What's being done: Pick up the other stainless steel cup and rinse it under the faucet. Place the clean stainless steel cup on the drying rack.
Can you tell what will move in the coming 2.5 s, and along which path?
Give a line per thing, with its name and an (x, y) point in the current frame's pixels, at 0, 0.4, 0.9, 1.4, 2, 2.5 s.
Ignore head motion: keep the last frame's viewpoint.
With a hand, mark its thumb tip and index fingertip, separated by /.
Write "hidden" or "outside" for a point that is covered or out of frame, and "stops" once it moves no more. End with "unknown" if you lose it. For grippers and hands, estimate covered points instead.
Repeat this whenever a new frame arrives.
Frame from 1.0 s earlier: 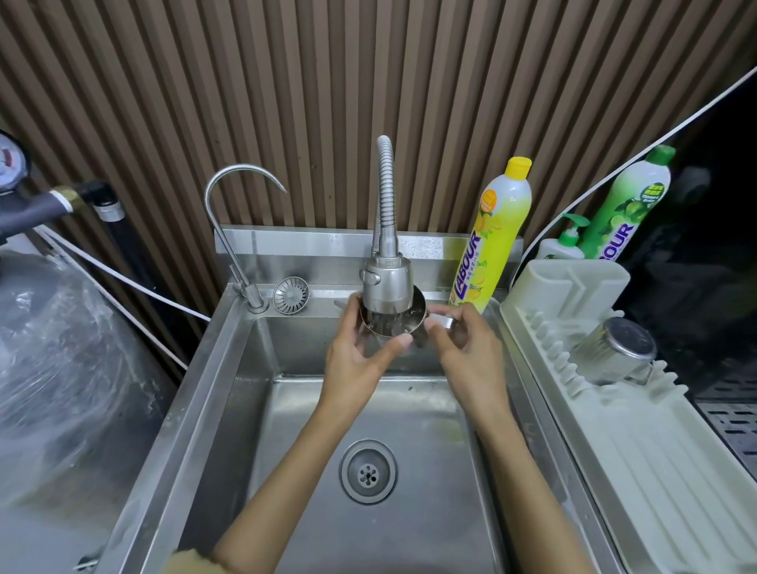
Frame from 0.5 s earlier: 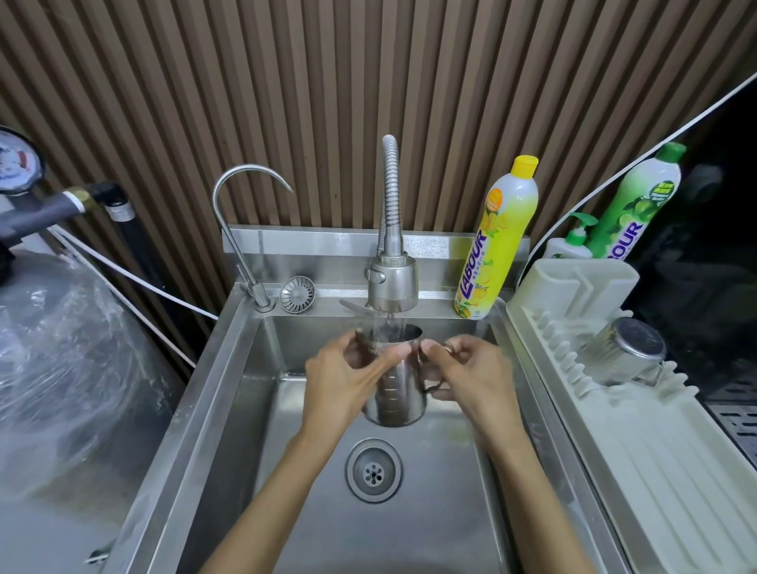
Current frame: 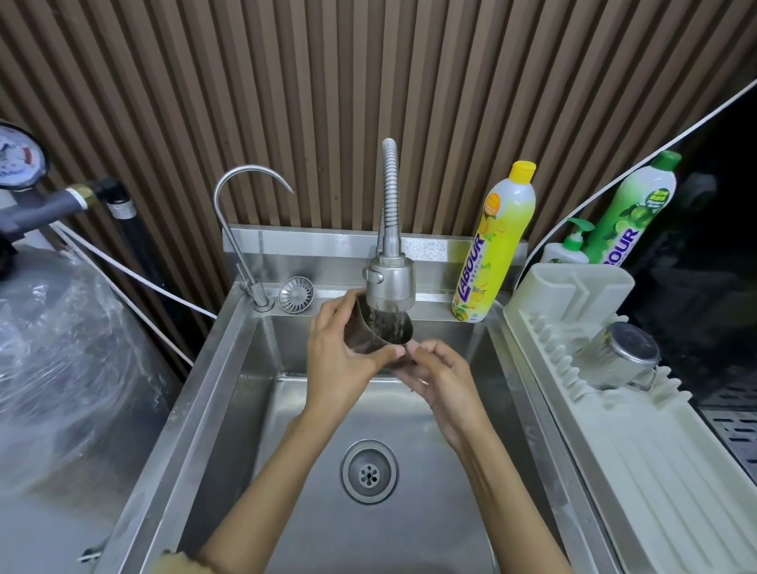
stainless steel cup with handle: (378, 335) (407, 366) (368, 331) (388, 347) (403, 341) (615, 369)
left hand: (411, 345)/(366, 289) (411, 352)/(397, 333) (388, 352)/(367, 305) (347, 356)/(368, 370) (413, 353)/(390, 320) (570, 370)/(582, 324)
right hand: (406, 344)/(409, 357) (424, 331)/(439, 349) (397, 326)/(410, 336) (391, 362)/(377, 357) (393, 342)/(417, 302) (599, 367)/(637, 342)

